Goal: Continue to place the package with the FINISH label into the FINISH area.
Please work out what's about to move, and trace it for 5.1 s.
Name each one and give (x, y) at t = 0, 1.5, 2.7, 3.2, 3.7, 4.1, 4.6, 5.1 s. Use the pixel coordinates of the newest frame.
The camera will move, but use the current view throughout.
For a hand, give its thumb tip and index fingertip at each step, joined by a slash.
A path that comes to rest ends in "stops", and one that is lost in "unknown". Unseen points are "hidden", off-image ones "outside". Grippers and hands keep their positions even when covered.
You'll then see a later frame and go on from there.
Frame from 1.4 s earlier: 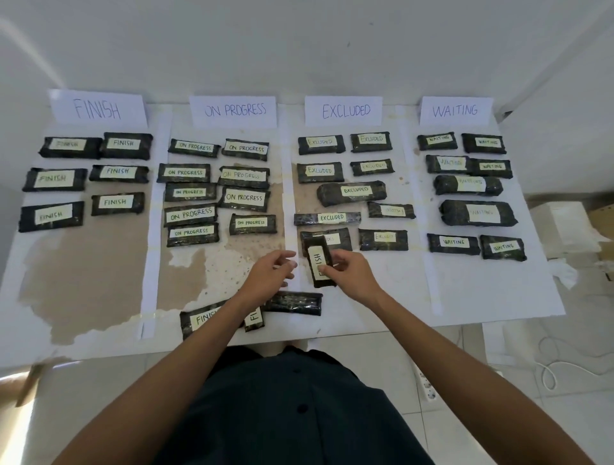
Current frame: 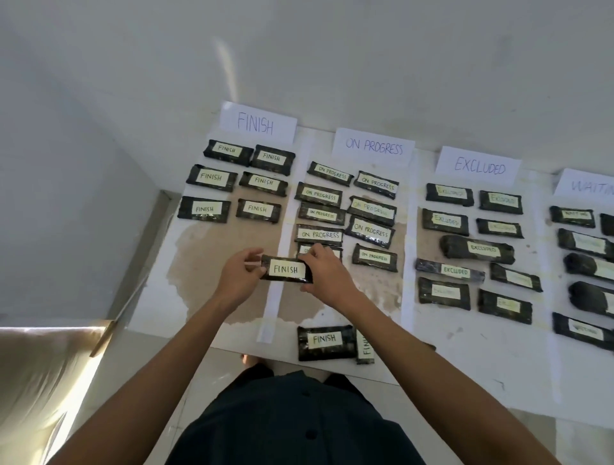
black package with FINISH label: (287, 269) (251, 236) stops
large black package with FINISH label: (326, 342) (325, 343) (189, 248) (194, 241) stops
small black package with FINISH label: (365, 346) (365, 346) (365, 346) (365, 346) (365, 346) (363, 341) (344, 334) (273, 294)
left hand: (261, 268)/(262, 250) (309, 350)/(319, 315) (177, 261)/(188, 229) (184, 251)/(200, 230) (257, 289)/(270, 274) (313, 335)/(323, 321) (326, 345)/(327, 320) (269, 307)/(267, 281)
right hand: (300, 286)/(301, 255) (350, 328)/(342, 302) (237, 279)/(231, 254) (237, 270)/(233, 249) (299, 297)/(294, 281) (362, 356)/(357, 312) (350, 323)/(354, 318) (281, 292)/(286, 286)

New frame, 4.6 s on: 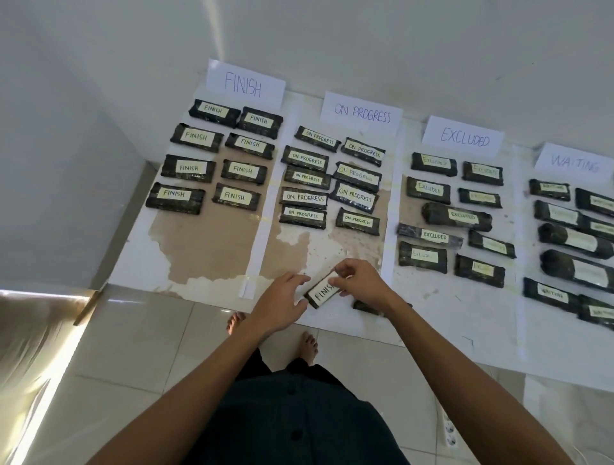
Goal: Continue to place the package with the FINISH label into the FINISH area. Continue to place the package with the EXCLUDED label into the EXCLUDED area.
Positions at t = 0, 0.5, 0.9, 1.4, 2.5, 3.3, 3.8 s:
small black package with FINISH label: (324, 290) (255, 249) (227, 219) (229, 221) stops
black package with EXCLUDED label: (378, 308) (378, 308) (378, 308) (378, 308) (383, 281) (363, 294) (404, 301)
left hand: (307, 299)/(308, 276) (252, 263)/(250, 238) (219, 231)/(226, 207) (234, 232)/(239, 212) (345, 292)/(345, 280) (364, 271)/(361, 264) (404, 293)/(414, 286)
right hand: (330, 279)/(335, 275) (264, 248)/(269, 243) (247, 223)/(255, 216) (269, 232)/(271, 224) (385, 291)/(387, 264) (359, 308)/(371, 293) (420, 312)/(438, 274)

